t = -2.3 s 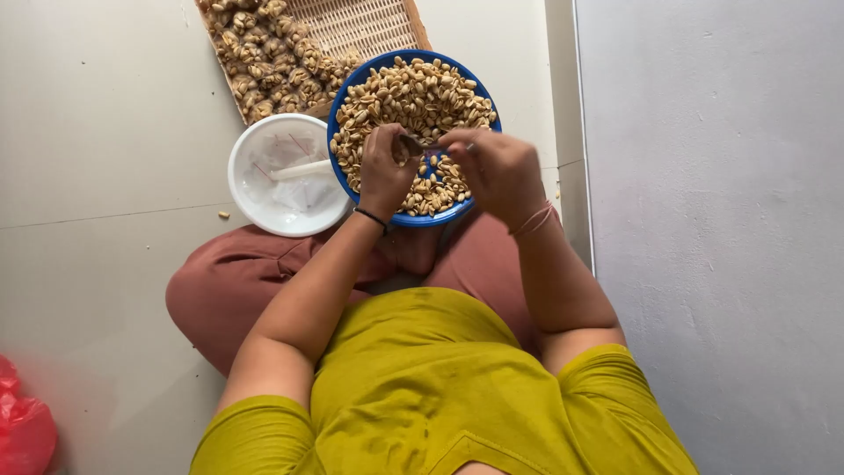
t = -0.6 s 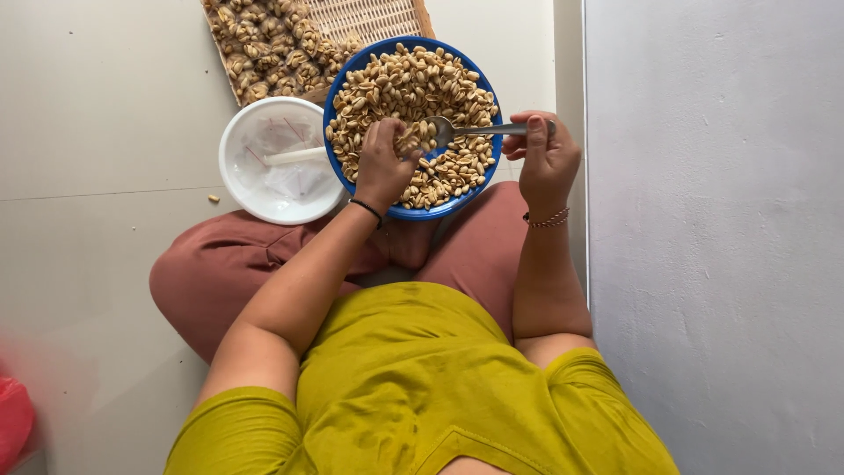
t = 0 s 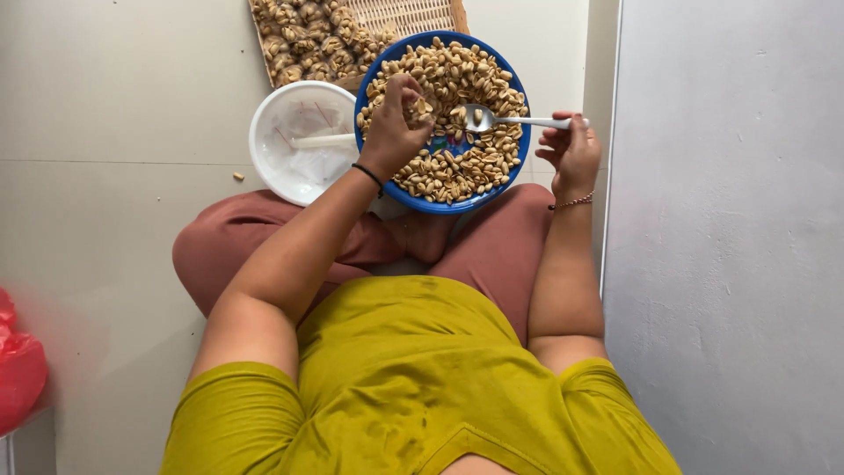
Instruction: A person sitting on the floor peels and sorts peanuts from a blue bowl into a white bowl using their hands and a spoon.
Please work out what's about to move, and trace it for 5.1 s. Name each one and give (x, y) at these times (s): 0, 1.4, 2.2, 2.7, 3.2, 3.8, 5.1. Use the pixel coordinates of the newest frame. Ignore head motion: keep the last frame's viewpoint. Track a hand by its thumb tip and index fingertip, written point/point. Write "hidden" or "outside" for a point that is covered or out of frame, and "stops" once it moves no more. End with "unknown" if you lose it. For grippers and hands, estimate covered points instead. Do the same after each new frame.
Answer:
metal spoon: (517, 120) (483, 142) stops
small clear plastic bag for peanuts: (418, 111) (445, 152) (447, 154) (445, 158) (440, 165) (436, 133) (372, 38)
left hand: (427, 124)/(417, 92) (451, 169)/(446, 151) (454, 179)/(447, 154) (450, 173)/(446, 166) (448, 170)/(447, 154) (391, 120)/(379, 86) (280, 60)/(276, 48)
right hand: (580, 115)/(559, 116) (464, 143)/(458, 139) (455, 155)/(456, 140) (454, 151)/(453, 143) (447, 158)/(452, 157) (459, 130)/(459, 130) (357, 14)/(363, 27)

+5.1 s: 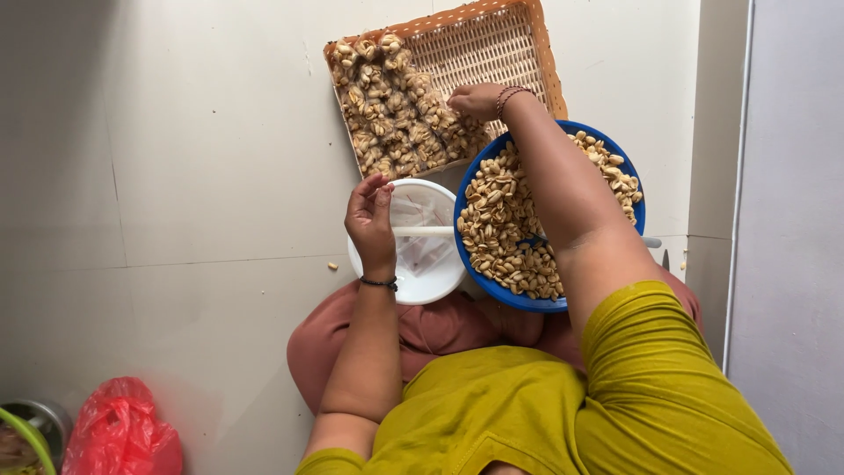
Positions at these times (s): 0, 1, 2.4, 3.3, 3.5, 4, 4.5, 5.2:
small clear plastic bag for peanuts: (464, 119) (527, 204) stops
small clear plastic bag for peanuts: hidden hidden (420, 254) (407, 260) (409, 269) (398, 261) (552, 319) (554, 330)
left hand: (386, 191)/(381, 177) (412, 244)/(401, 236) (426, 266)/(416, 253) (429, 267)/(400, 262) (448, 285)/(395, 262) (404, 266)/(383, 244) (544, 334)/(537, 313) (553, 331)/(542, 326)
right hand: (452, 102)/(453, 106) (640, 322)/(627, 316) (615, 308)/(601, 301) (612, 303)/(600, 298) (612, 305)/(601, 300) (614, 313)/(606, 305) (580, 321)/(570, 323) (561, 329)/(573, 342)

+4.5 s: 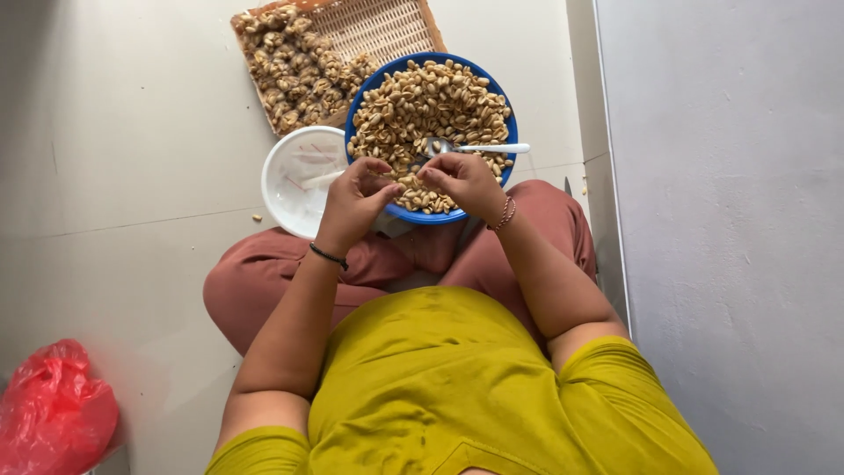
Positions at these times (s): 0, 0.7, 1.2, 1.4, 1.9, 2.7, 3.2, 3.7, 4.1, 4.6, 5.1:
small clear plastic bag for peanuts: (402, 175) (406, 185) (397, 188) (399, 190) (393, 192) (400, 184) (398, 188) (381, 187) (389, 183) (394, 179) (400, 181)
left hand: (399, 190)/(389, 173) (408, 189)/(399, 186) (404, 193)/(392, 189) (404, 195)/(396, 191) (386, 197)/(390, 179) (406, 198)/(399, 153) (411, 196)/(401, 161) (399, 196)/(383, 158) (407, 195)/(388, 156) (401, 195)/(389, 164) (394, 193)/(392, 195)
right hand: (427, 174)/(419, 177) (410, 182)/(420, 190) (407, 194)/(409, 196) (408, 196)/(405, 198) (408, 198)/(400, 196) (406, 191)/(401, 180) (404, 194)/(398, 179) (512, 122)/(528, 113) (438, 168)/(434, 163) (415, 188)/(417, 188) (409, 189)/(402, 179)

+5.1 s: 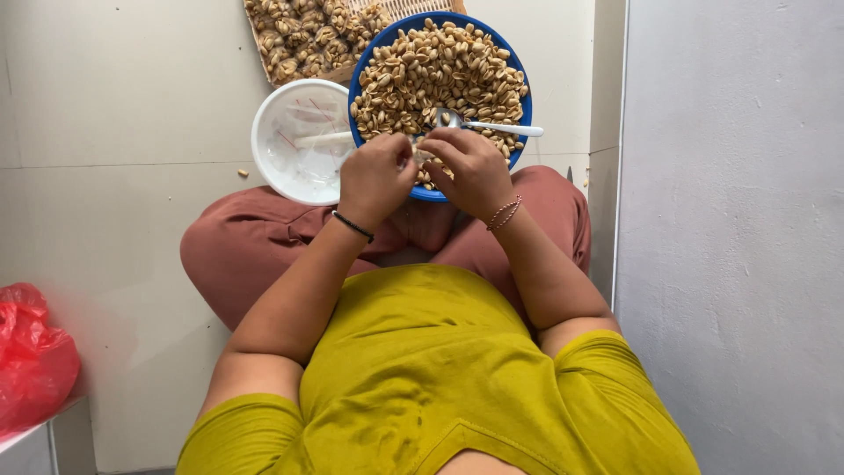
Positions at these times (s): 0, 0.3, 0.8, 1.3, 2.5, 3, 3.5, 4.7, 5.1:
small clear plastic bag for peanuts: (418, 150) (407, 142) (406, 142) (410, 134) (397, 141) (412, 158) (416, 152) (415, 158) (391, 147)
left hand: (409, 163)/(406, 164) (400, 156)/(398, 158) (405, 157)/(402, 159) (410, 155)/(402, 159) (421, 160)/(418, 161) (409, 161)/(400, 172) (419, 169)/(417, 169) (425, 170)/(418, 144) (410, 154)/(396, 129)
right hand: (426, 160)/(421, 148) (420, 156)/(409, 146) (418, 156)/(406, 141) (422, 150)/(408, 140) (415, 172)/(421, 133) (426, 156)/(414, 157) (423, 161)/(416, 160) (432, 167)/(423, 164) (534, 97)/(555, 75)

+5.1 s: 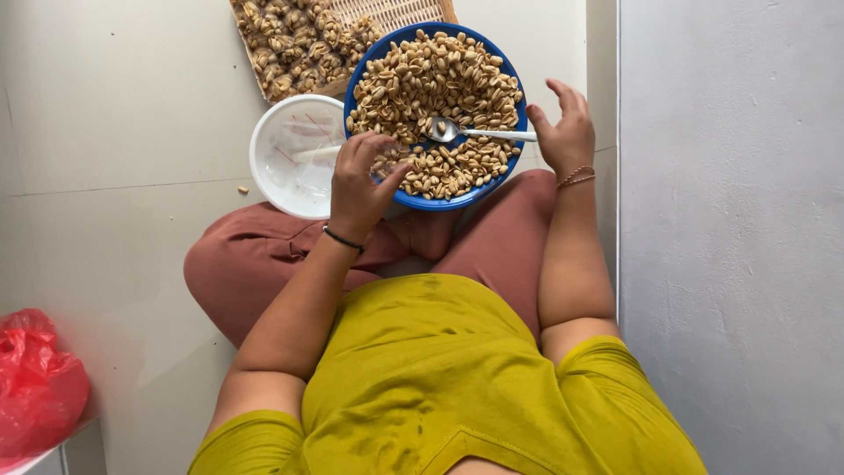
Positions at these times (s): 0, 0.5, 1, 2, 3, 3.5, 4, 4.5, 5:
metal spoon: (483, 133) (482, 120) (499, 110) (501, 120) (469, 156) (535, 139) (470, 138) (502, 128) (479, 153)
small clear plastic bag for peanuts: (388, 161) (381, 159) (385, 157) (396, 149) (428, 149) (405, 152) (400, 152) (402, 154) (421, 159)
left hand: (407, 167)/(392, 143) (405, 166)/(387, 144) (404, 165)/(383, 143) (411, 154)/(398, 134) (441, 159)/(428, 130) (425, 160)/(403, 134) (422, 156)/(399, 129) (418, 162)/(400, 135) (431, 168)/(422, 143)
right hand: (528, 104)/(548, 82) (524, 116)/(529, 107) (538, 107)/(520, 110) (561, 96)/(530, 110) (454, 160)/(452, 152) (565, 114)/(549, 136) (502, 116)/(485, 126) (563, 101)/(532, 115) (515, 134)/(494, 145)

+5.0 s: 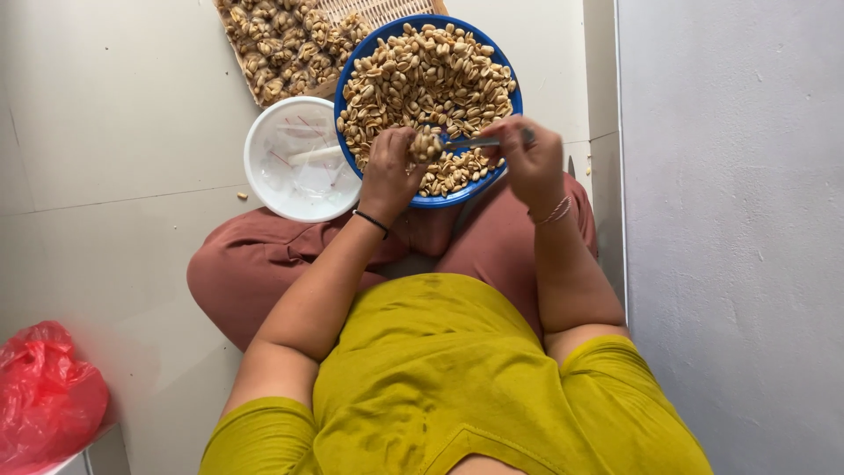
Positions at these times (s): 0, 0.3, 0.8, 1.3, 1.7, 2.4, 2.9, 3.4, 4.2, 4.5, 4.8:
metal spoon: (470, 142) (462, 156) (490, 138) (478, 116) (482, 117) (496, 112) (476, 142) (466, 142) stops
small clear plastic bag for peanuts: (415, 153) (420, 157) (411, 155) (398, 147) (395, 146) (394, 145) (394, 138) (418, 152) (419, 164) (419, 166) (425, 167)
left hand: (426, 161)/(415, 137) (430, 165)/(417, 141) (418, 157)/(413, 128) (414, 157)/(396, 126) (411, 157)/(392, 129) (409, 154)/(384, 135) (405, 153)/(393, 121) (429, 168)/(423, 149) (414, 150)/(415, 151) (430, 164)/(421, 152) (427, 166)/(424, 166)
right hand: (505, 122)/(485, 135) (476, 152)/(471, 151) (543, 129)/(518, 138) (507, 105)/(494, 112) (529, 95)/(507, 105) (545, 99)/(524, 107) (504, 171)/(501, 153) (433, 159)/(433, 140) (426, 162)/(428, 142) (431, 161)/(430, 153) (437, 168)/(432, 161)

